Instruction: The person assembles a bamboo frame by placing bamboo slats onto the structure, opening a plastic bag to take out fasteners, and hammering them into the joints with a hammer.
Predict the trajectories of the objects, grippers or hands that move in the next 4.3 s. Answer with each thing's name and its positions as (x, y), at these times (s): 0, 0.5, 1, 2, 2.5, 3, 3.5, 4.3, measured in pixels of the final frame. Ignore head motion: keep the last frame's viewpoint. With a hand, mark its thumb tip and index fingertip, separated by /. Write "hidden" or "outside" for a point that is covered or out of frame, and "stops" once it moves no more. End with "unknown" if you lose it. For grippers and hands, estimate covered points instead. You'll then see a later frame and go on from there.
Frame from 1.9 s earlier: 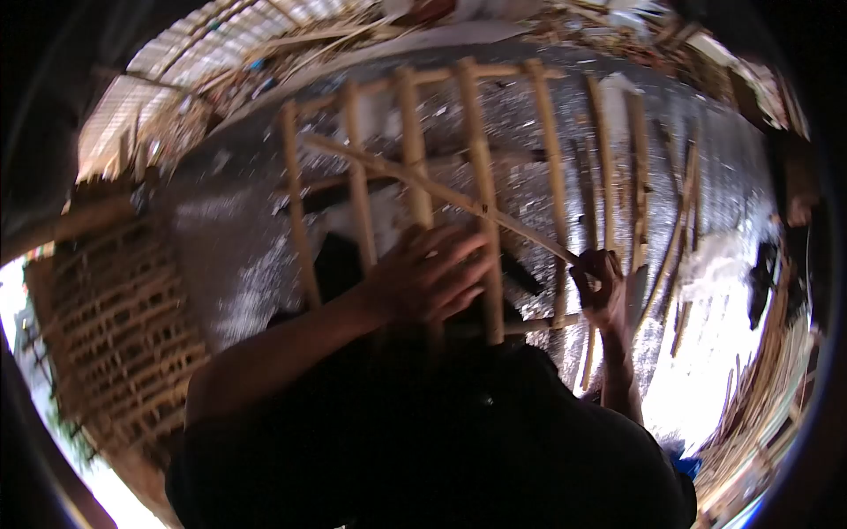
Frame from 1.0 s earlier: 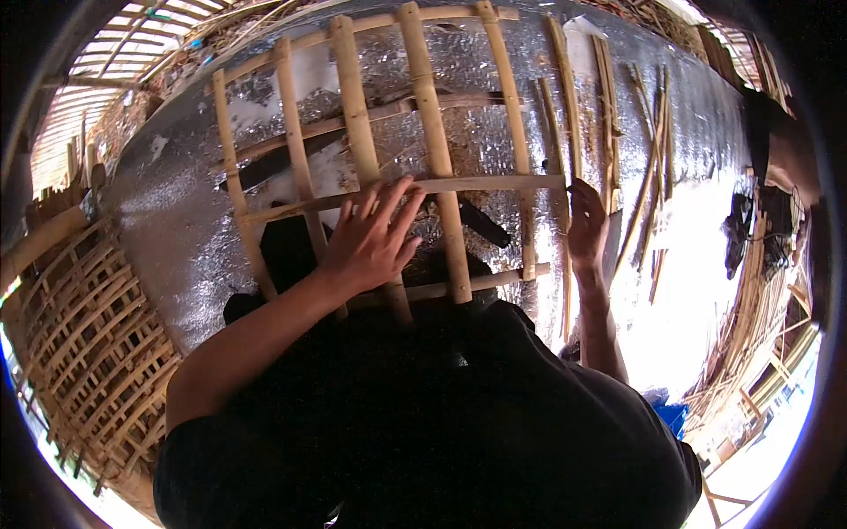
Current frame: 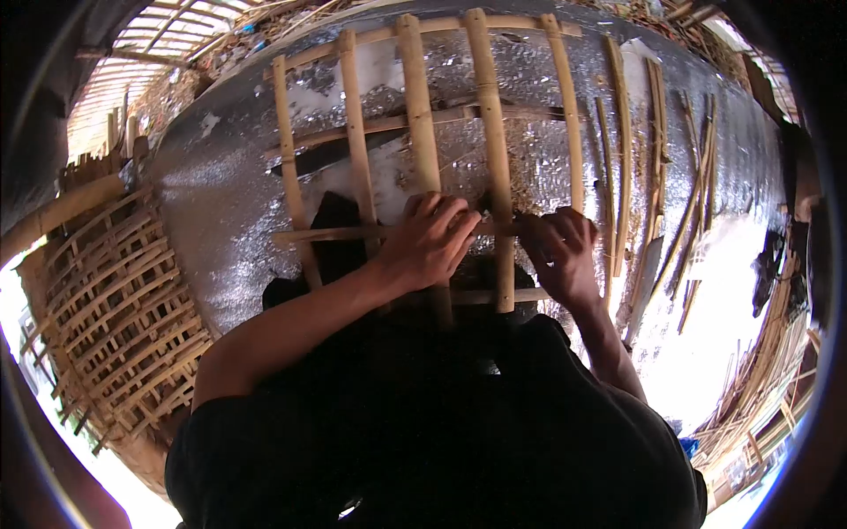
bamboo lattice frame: (426, 159) (432, 158) (455, 42) (63, 130) (133, 86) (183, 99) (187, 102) (364, 81)
long flat bamboo slat: (430, 230) (683, 119) (626, 150) (599, 153) (591, 134) (566, 123) (485, 147) (459, 88)
machete with a curved handle: (364, 138) (364, 138) (364, 138) (364, 138) (364, 138) (364, 138) (381, 162) (374, 164)
left hand: (472, 241)/(478, 215) (533, 190)/(496, 166) outside unknown
right hand: (530, 244)/(528, 220) (640, 209)/(633, 216) (617, 226)/(616, 219) (556, 201)/(578, 176) (549, 127)/(564, 99) (551, 106)/(554, 100) (467, 135)/(478, 134) (535, 203)/(517, 196)

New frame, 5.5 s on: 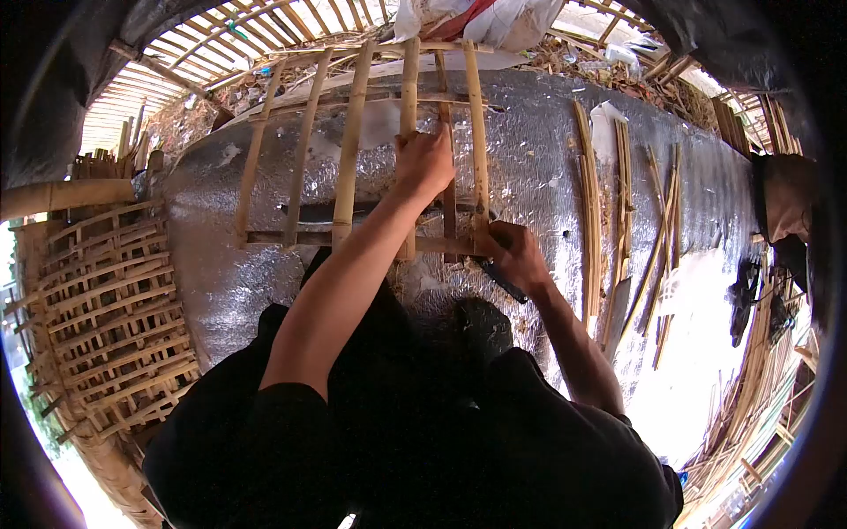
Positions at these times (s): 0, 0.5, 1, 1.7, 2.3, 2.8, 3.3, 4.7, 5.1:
bamboo lattice frame: (373, 152) (372, 151) (372, 151) (372, 151) (372, 151) (372, 151) (372, 151) (380, 101) (476, 123)
left hand: (449, 160)/(440, 138) (470, 262)/(458, 212) (454, 264)/(462, 221) (455, 261)/(453, 221) (456, 263)/(452, 225) (455, 263)/(450, 226) (457, 261)/(452, 225) (411, 119)/(386, 122) (485, 131)/(445, 154)
right hand: (482, 241)/(482, 235) (503, 221)/(506, 210) (493, 214)/(482, 195) (463, 207)/(467, 200) (457, 203)/(465, 201) (460, 203)/(466, 198) (460, 205)/(463, 197) (549, 165)/(531, 168) (450, 249)/(462, 219)

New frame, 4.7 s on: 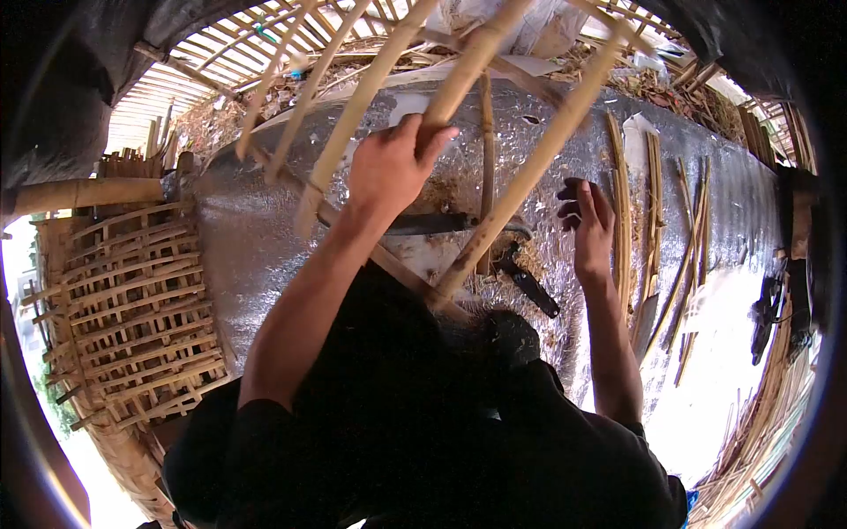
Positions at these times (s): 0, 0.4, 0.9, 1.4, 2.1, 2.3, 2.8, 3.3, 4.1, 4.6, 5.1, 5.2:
bamboo lattice frame: (417, 112) (512, 136) (523, 154) (521, 154) (519, 162) stops
left hand: (450, 134)/(424, 135) (522, 146)/(482, 168) (515, 183)/(499, 168) (510, 195)/(493, 163) (502, 199)/(500, 171) (503, 199)/(501, 172) (503, 202)/(495, 170) (503, 201)/(488, 167) (475, 227)/(477, 178) (475, 280)/(472, 228) stops
right hand: (585, 183)/(566, 184) (484, 263)/(497, 233) (489, 275)/(499, 246) (484, 275)/(494, 241) (500, 271)/(493, 247) (500, 273)/(491, 244) (491, 268)/(492, 238) (493, 277)/(492, 240) (493, 274)/(492, 252) (496, 269)/(488, 254) stops

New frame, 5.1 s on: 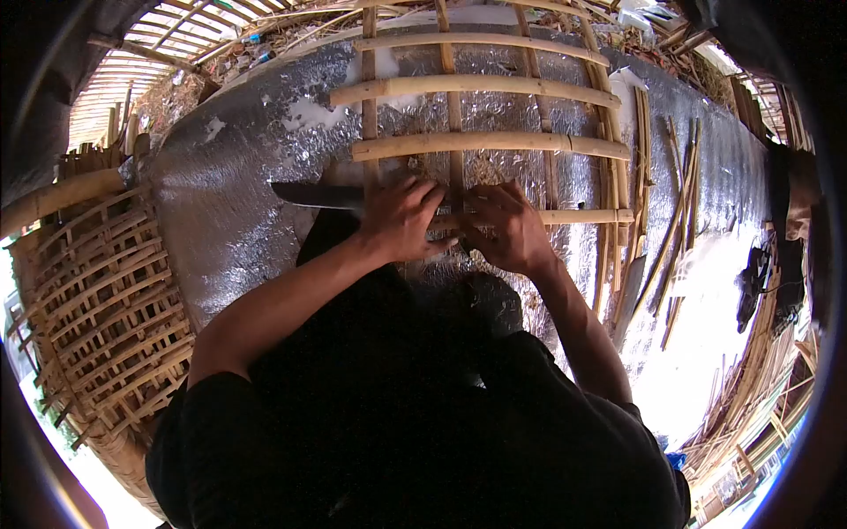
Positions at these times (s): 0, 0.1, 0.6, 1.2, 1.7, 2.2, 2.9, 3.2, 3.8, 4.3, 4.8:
left hand: (453, 241)/(439, 189) (452, 243)/(440, 191) (450, 231)/(439, 176) (458, 179)/(465, 162) (452, 187)/(449, 160) (454, 185)/(444, 164) (460, 183)/(449, 168) (450, 185)/(443, 176) (426, 218)/(414, 160) (375, 187)/(362, 164) (430, 232)/(410, 219)
right hand: (470, 227)/(464, 214) (473, 228)/(465, 214) (469, 237)/(458, 217) (472, 230)/(462, 209) (474, 227)/(461, 213) (471, 229)/(459, 213) (468, 237)/(465, 217) (471, 238)/(468, 215) (469, 236)/(467, 216) (468, 239)/(465, 210) (515, 205)/(531, 169)

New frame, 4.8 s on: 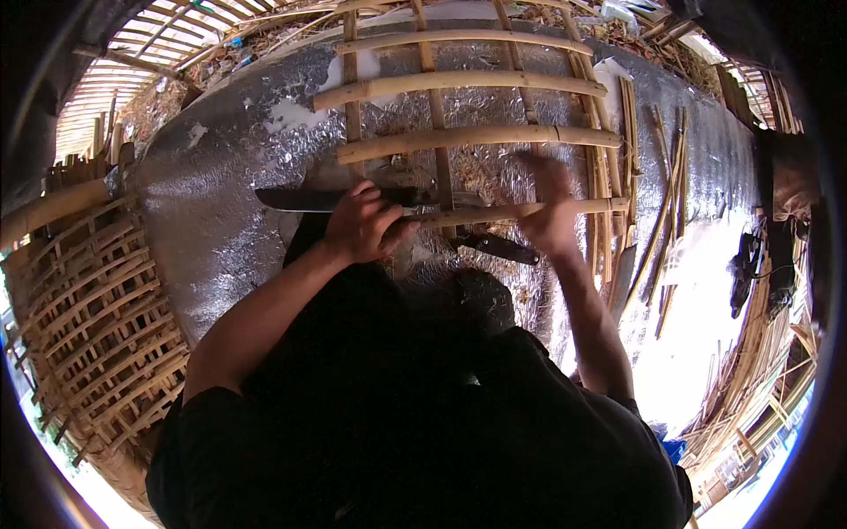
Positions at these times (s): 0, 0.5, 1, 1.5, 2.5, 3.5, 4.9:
left hand: (416, 230)/(396, 217) (419, 229)/(387, 224) (421, 232)/(386, 226) (417, 237)/(384, 232) (414, 237)/(385, 224) (406, 232)/(419, 197) (449, 237)/(438, 198)
right hand: (502, 199)/(517, 162) (616, 157)/(611, 156) (614, 180)/(611, 180) (609, 177)/(610, 187) (611, 178)/(610, 190) (451, 230)/(444, 194) (448, 201)/(450, 191)

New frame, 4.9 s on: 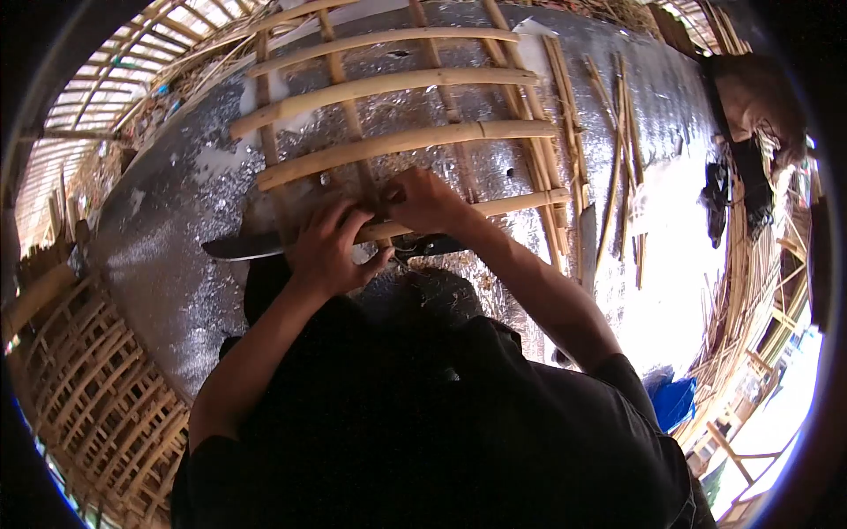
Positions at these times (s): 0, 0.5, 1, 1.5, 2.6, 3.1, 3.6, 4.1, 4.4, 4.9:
narrow bamboo slat with a node: (570, 119) (570, 119) (577, 134) (590, 158) (597, 154) (551, 152) (521, 161) (515, 162) (500, 149) (502, 136)
left hand: (388, 248)/(368, 211) (397, 252)/(370, 217) (397, 249)/(373, 217) (398, 251)/(374, 216) (398, 248)/(374, 212) (451, 251)/(443, 236) (478, 278)/(488, 285) (459, 277)/(474, 272) (450, 275)/(443, 285) (444, 266)/(433, 273)
right hand: (382, 210)/(383, 198) (502, 176)/(503, 166) (577, 194)/(584, 194) (597, 198)/(597, 192) (601, 173)/(591, 171) (565, 152)/(552, 146) (528, 154)/(526, 148) (510, 178)/(502, 180) (600, 181)/(592, 176) (643, 260)/(644, 258)

